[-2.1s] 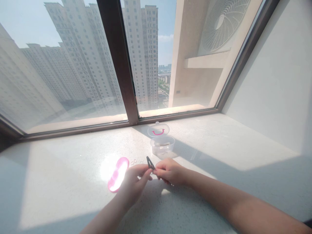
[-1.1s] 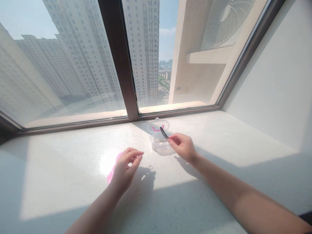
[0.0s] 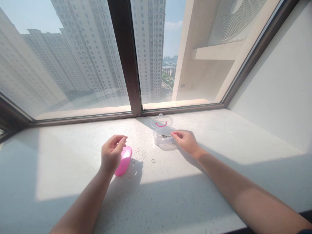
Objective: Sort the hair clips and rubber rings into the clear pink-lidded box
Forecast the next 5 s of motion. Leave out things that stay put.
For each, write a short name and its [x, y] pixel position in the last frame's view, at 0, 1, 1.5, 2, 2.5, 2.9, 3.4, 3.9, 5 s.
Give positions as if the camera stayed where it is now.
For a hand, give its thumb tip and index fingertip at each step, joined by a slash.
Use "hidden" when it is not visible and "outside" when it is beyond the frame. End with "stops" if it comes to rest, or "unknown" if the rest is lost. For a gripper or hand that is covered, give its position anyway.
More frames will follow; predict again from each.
pink oval inner tray: [124, 161] [122, 157] [140, 150] [157, 152] [169, 128] [167, 131] [165, 134] [159, 140] [159, 139]
clear plastic box with pink handle: [165, 138] [165, 138] [165, 138] [165, 138] [165, 138] [165, 138] [164, 140] [160, 148] [159, 148]
left hand: [125, 140]/[128, 140] [128, 147]/[122, 139] [137, 151]/[137, 136] [147, 158]/[145, 152] [143, 151]/[144, 141] [143, 153]/[145, 146] [144, 153]/[146, 147] [146, 151]/[148, 141] [146, 153]/[150, 140]
right hand: [172, 135]/[171, 136] [174, 134]/[172, 136] [170, 146]/[167, 141] [159, 170]/[153, 146] [170, 138]/[167, 129] [170, 137]/[165, 131] [169, 137]/[162, 133] [165, 146]/[156, 141] [165, 142]/[164, 146]

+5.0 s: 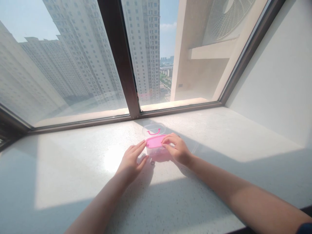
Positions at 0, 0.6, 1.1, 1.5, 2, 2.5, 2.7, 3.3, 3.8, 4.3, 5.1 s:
left hand: [146, 156]/[149, 142] [148, 152]/[147, 146] [148, 153]/[145, 138] [148, 153]/[147, 140] [149, 153]/[148, 140] [148, 150]/[146, 140] [148, 151]/[146, 140] [133, 147]/[134, 146] [134, 149]/[135, 149] [136, 150]/[137, 150] [134, 155]/[133, 157]
right hand: [163, 144]/[163, 147] [161, 148]/[161, 151] [163, 146]/[162, 149] [162, 149]/[160, 151] [159, 157]/[151, 148] [161, 155]/[151, 145] [162, 149]/[155, 140] [162, 148]/[156, 140] [161, 146]/[158, 136] [162, 146]/[157, 136] [164, 144]/[160, 135]

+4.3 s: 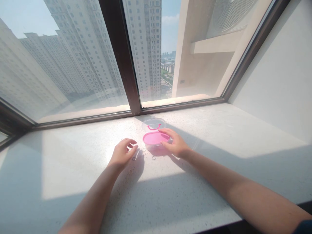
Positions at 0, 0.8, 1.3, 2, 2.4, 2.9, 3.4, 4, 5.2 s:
small rubber ring: [154, 158] [154, 158] [154, 158] [154, 158] [154, 162] [154, 165] [154, 166] [154, 162] [153, 161]
small dark rubber ring: [134, 159] [134, 159] [134, 159] [134, 158] [134, 158] [137, 154] [145, 156] hidden hidden
left hand: [137, 146]/[138, 146] [135, 150]/[134, 152] [133, 155]/[133, 157] [133, 155]/[133, 159] [132, 161]/[134, 161] [135, 154]/[136, 158] [147, 155]/[146, 158] [153, 163]/[155, 167] [154, 161]/[154, 164]
right hand: [163, 142]/[158, 132] [165, 140]/[161, 131] [156, 161]/[154, 162] [158, 161]/[158, 163] [159, 164]/[156, 166] [159, 166]/[155, 168] [160, 167]/[154, 168] [154, 164]/[154, 166] [154, 164]/[155, 168]

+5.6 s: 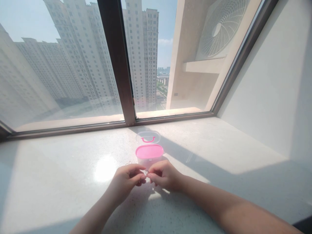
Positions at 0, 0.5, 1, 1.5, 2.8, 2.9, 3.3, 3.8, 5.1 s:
left hand: [145, 175]/[146, 172] [146, 179]/[148, 178] [146, 174]/[145, 183] [143, 169]/[141, 178] stops
right hand: [149, 176]/[150, 183] [148, 178]/[147, 184] [148, 176]/[149, 181] [149, 174]/[150, 179] stops

